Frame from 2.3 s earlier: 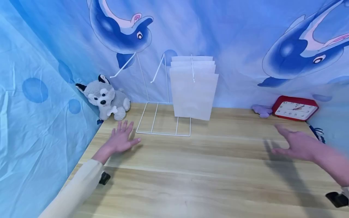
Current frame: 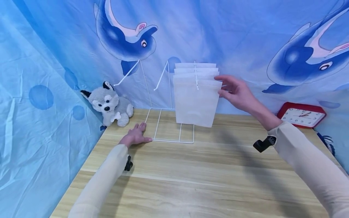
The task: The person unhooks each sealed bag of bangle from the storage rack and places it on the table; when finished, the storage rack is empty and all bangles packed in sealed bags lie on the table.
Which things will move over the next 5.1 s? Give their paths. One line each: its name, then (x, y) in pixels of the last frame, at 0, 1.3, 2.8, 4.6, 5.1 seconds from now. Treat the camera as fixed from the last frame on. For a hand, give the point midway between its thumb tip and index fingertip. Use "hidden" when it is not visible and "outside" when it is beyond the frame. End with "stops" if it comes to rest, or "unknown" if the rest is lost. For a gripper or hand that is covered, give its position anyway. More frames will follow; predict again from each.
white sealed bangle bag: (196, 102) (199, 105) (225, 115) hidden hidden
right hand: (215, 84) (204, 82) (238, 90) unknown

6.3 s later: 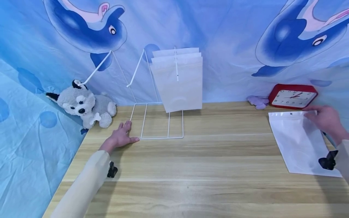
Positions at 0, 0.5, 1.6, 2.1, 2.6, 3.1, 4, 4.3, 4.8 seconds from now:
white sealed bangle bag: (301, 143) (296, 143) (294, 170) stops
right hand: (307, 113) (304, 114) (302, 112) (266, 98) (223, 78) (205, 61) (189, 61) (186, 62) (181, 64)

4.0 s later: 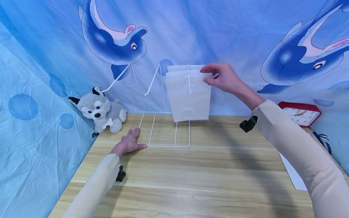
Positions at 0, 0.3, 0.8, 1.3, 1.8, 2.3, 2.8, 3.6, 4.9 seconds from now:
white sealed bangle bag: (189, 98) (189, 98) (190, 99) (191, 102) (191, 110) (192, 115) (205, 119) (248, 136) (257, 143)
right hand: (200, 75) (198, 76) (193, 77) (194, 80) (195, 88) (198, 92) (213, 95) (264, 116) (268, 116)

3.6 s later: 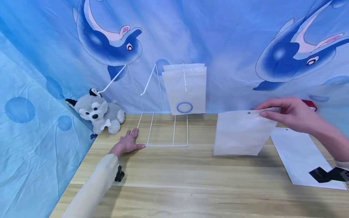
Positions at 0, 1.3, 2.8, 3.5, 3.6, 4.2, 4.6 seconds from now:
white sealed bangle bag: (243, 133) (253, 138) (252, 143) stops
right hand: (259, 113) (264, 113) (252, 119) (246, 122) (246, 122) (247, 116) (251, 106)

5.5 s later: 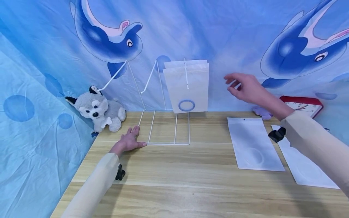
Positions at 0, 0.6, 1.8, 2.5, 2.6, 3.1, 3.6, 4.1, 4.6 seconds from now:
sealed bag with blue bangle: (187, 88) (187, 88) (188, 90) (190, 101) (189, 102) (190, 112) (192, 113) (207, 127) (215, 133)
right hand: (224, 83) (201, 65) (190, 68) (191, 79) (192, 81) (194, 88) (198, 90) (213, 106) (222, 112)

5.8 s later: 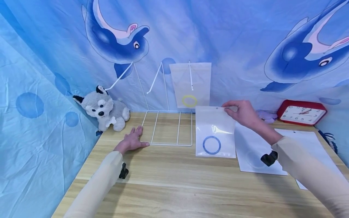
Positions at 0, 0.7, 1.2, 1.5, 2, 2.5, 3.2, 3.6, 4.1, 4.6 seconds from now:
right hand: (222, 109) (218, 117) (216, 116) (214, 113) (213, 114) (215, 114) (215, 99) (212, 78) (207, 68) (202, 65)

